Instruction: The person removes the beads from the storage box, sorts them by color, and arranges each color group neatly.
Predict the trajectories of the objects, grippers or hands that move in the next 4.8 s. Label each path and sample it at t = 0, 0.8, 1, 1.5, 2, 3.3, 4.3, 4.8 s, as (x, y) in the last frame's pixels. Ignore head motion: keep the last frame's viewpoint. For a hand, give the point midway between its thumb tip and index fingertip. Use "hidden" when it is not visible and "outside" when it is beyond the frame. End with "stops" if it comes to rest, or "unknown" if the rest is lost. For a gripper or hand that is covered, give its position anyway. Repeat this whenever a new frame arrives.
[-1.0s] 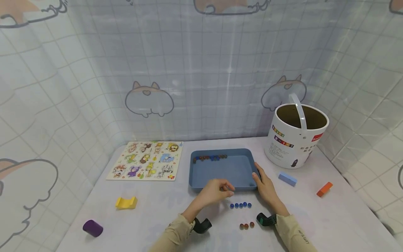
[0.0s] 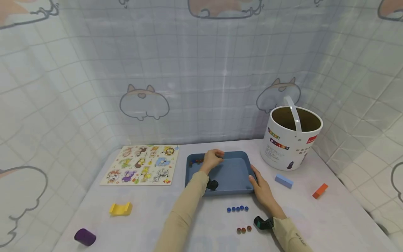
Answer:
red-brown glass bead: hidden (226, 162) (227, 157) (225, 162) (229, 198) (235, 229) stops
left hand: (219, 158) (222, 162) (223, 158) (220, 163) (225, 200) (231, 230) (211, 162) (211, 165)

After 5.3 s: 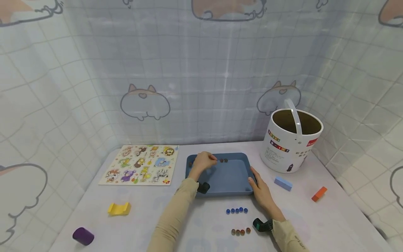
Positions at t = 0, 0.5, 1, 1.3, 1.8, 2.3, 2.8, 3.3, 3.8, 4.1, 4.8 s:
blue glass bead: (217, 160) (218, 164) (221, 195) (224, 207) (224, 211) stops
red-brown glass bead: (226, 160) (226, 160) (226, 160) (226, 160) (226, 160) (226, 160) (226, 160) (226, 160) (232, 161) (234, 161) (232, 158)
left hand: (212, 163) (213, 166) (217, 198) (219, 211) (219, 214) (217, 210) (223, 169) (227, 155) (228, 158) stops

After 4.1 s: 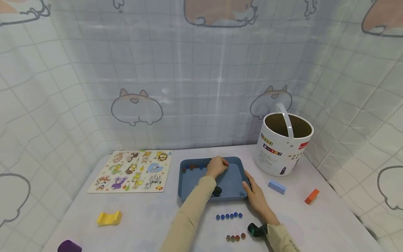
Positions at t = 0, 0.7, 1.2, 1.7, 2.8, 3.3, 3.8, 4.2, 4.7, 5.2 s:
red-brown glass bead: (227, 166) (226, 163) (220, 204) (223, 234) (223, 238) stops
red-brown glass bead: (219, 164) (219, 164) (219, 164) (219, 164) (219, 164) (224, 165) (228, 167) (231, 167) (232, 164) (226, 169)
left hand: (223, 167) (222, 165) (216, 207) (217, 237) (213, 165) (215, 166) (218, 170) (226, 169) (229, 166) (221, 171)

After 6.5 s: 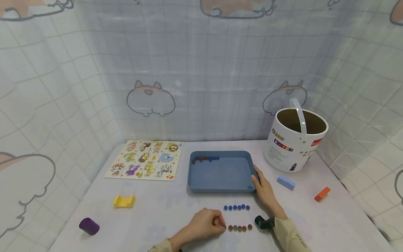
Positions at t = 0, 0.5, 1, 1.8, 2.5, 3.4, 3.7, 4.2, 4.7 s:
blue glass bead: hidden hidden hidden hidden hidden (246, 164) (234, 153) (220, 188) (221, 207)
left hand: (219, 231) (210, 179) (209, 163) (216, 157) (236, 161) (243, 162) (230, 152) (215, 189) (217, 210)

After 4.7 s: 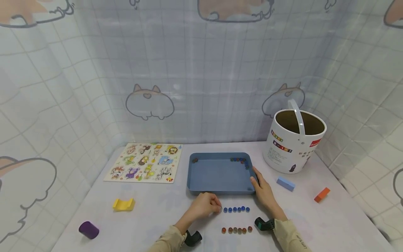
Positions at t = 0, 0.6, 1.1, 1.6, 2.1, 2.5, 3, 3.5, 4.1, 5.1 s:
red-brown glass bead: hidden hidden hidden hidden hidden (246, 166) (228, 165) (218, 191) (217, 226) (217, 228)
left hand: (216, 212) (218, 200) (231, 162) (238, 165) (244, 171) (242, 164) (224, 167) (213, 194) (211, 230) (228, 174)

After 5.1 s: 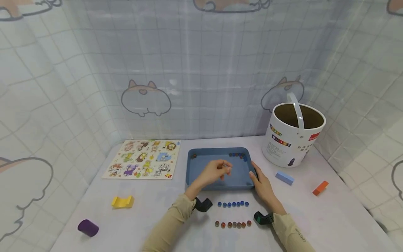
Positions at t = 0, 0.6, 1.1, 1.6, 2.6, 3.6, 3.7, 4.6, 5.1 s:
blue glass bead: hidden hidden hidden hidden (235, 155) (212, 200) (212, 201) (215, 204) (216, 206)
left hand: (227, 170) (238, 158) (242, 166) (243, 169) (230, 156) (206, 205) (206, 205) (211, 206) (229, 165)

